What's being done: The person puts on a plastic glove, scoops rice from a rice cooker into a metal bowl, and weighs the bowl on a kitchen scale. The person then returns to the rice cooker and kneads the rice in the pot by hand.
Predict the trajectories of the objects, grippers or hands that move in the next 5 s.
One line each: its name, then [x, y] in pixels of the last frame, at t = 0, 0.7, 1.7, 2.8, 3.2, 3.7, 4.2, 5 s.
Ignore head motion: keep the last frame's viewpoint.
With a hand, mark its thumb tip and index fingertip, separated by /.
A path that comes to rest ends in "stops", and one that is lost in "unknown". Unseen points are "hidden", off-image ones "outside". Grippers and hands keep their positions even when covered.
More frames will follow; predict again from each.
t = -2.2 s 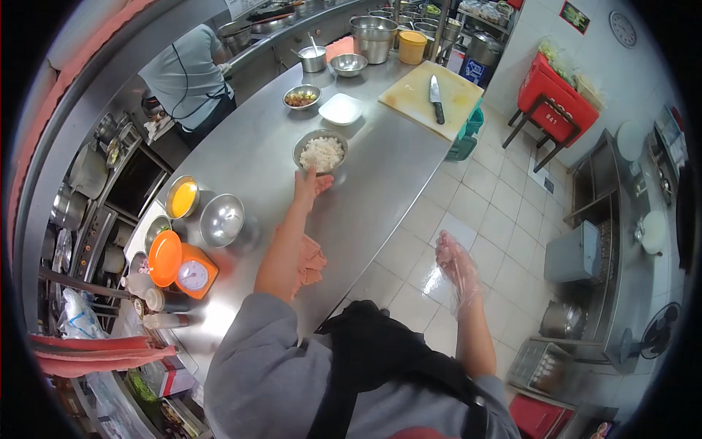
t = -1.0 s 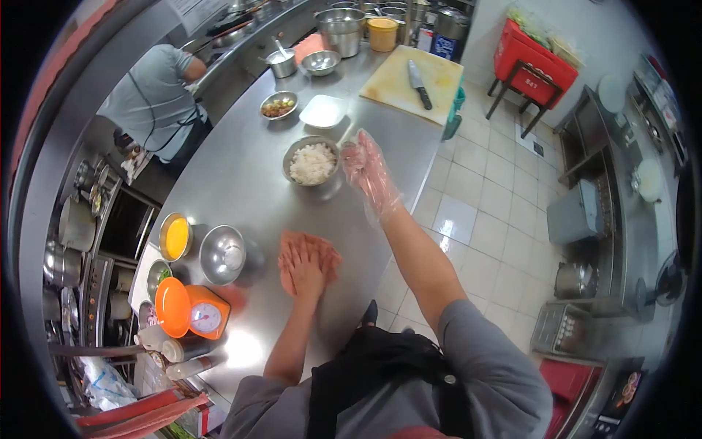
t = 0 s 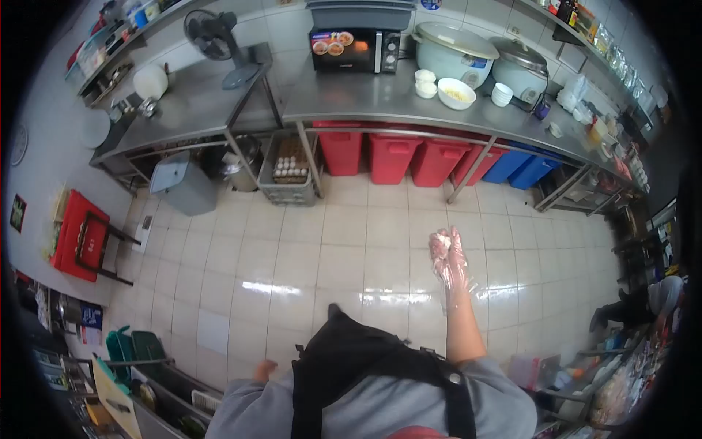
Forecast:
left hand: [278, 364]/[274, 363] [342, 158]/[341, 158] [417, 105]/[420, 110] [420, 112]/[398, 100] stops
right hand: [452, 226]/[444, 233] [535, 98]/[536, 96] [490, 25]/[493, 20] [463, 64]/[463, 66] [454, 61]/[443, 54] [453, 49]/[446, 48] [462, 44]/[458, 40] [478, 48]/[478, 51]

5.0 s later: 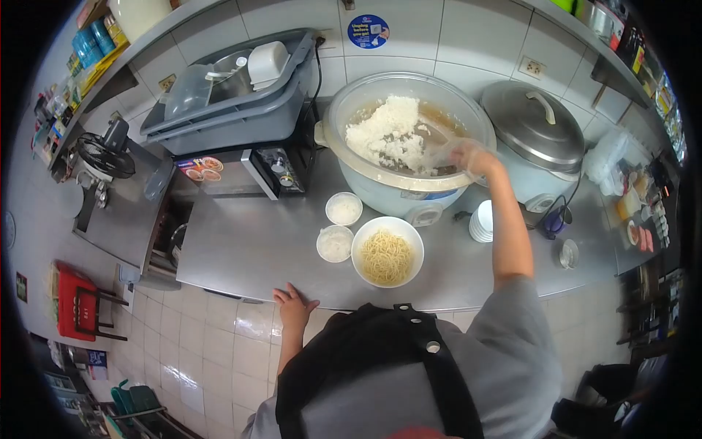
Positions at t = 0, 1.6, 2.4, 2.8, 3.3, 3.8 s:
left hand: [318, 304]/[285, 284] [317, 301]/[284, 280] [309, 298]/[284, 282] [253, 298]/[238, 281] stops
right hand: [452, 154]/[452, 155] [470, 281]/[487, 265] [481, 281]/[482, 267] [436, 293]/[454, 291] [416, 298]/[447, 290] [427, 294]/[441, 288]

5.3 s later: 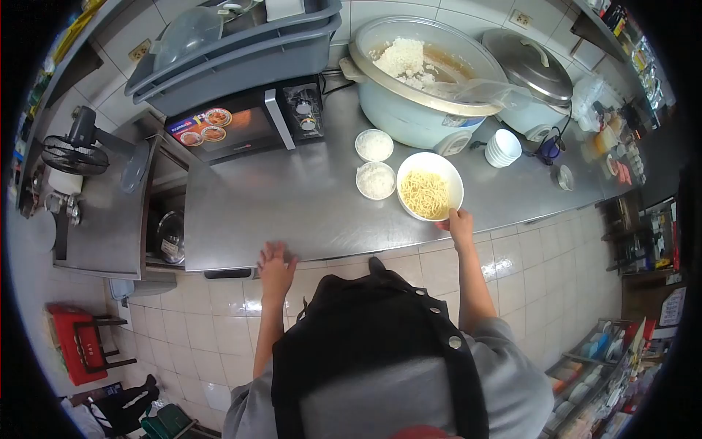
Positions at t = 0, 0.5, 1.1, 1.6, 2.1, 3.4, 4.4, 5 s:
left hand: [295, 257]/[280, 237] [346, 171]/[351, 165] [350, 182]/[358, 168] [390, 171]/[391, 153] [437, 185]/[439, 180] [476, 95]/[484, 82] [368, 59]/[371, 47] [368, 57]/[373, 50]
right hand: [451, 205]/[446, 206] [453, 203]/[447, 208] [515, 108]/[515, 98] [481, 118]/[479, 102] [442, 152]/[435, 124] [521, 36]/[506, 23] [420, 115]/[410, 115] [418, 89]/[408, 84]

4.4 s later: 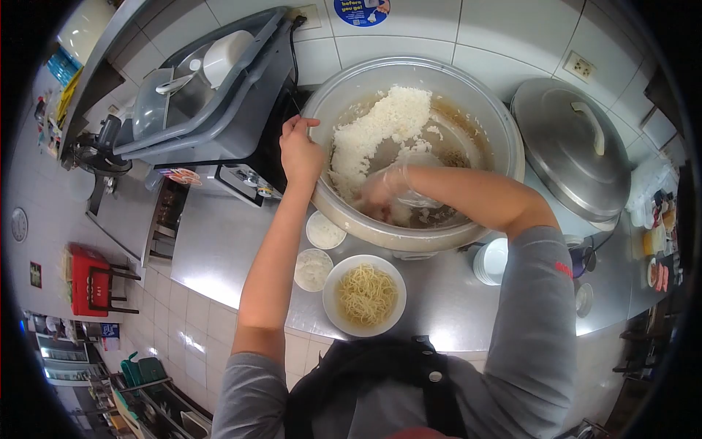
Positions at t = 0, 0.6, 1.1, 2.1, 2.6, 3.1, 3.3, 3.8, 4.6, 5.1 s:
heap of cooked white rice: [375, 132] [375, 132] [383, 142] [383, 130] [400, 158] [387, 153] [387, 153] [397, 165] [405, 165] [403, 158]
right hand: [370, 215]/[366, 208] [386, 173]/[379, 162] [391, 162]/[374, 133] [349, 192]/[336, 163] [361, 141]/[349, 127] [392, 134]/[411, 142] [394, 130]/[410, 133] [372, 165]/[337, 143] [382, 151]/[380, 133] [411, 105]/[412, 105]

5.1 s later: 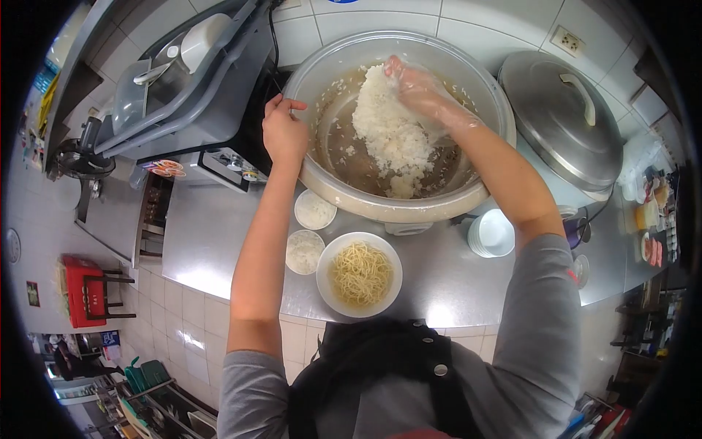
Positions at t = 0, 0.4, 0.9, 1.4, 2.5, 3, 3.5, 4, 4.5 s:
heap of cooked white rice: [391, 130] [387, 126] [389, 132] [391, 132] [392, 135] [387, 126] [388, 133] [387, 133] [382, 142]
right hand: [397, 75]/[397, 75] [394, 119]/[378, 104] [370, 86]/[390, 91] [381, 104]/[388, 101] [382, 93]/[393, 92] [404, 151]/[403, 132] [378, 114]/[391, 106] [370, 101]/[362, 81] [364, 143]/[344, 113]

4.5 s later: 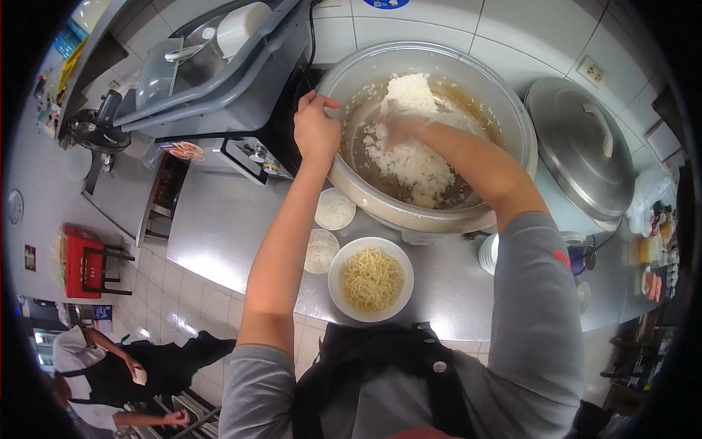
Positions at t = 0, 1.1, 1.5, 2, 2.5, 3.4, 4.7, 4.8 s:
right hand: [390, 150]/[373, 118] [429, 86]/[403, 78] [423, 149]/[407, 126] [403, 127]/[405, 114] [391, 120]/[388, 98] [398, 126]/[397, 104] [393, 146]/[396, 134] [390, 114]/[406, 114]

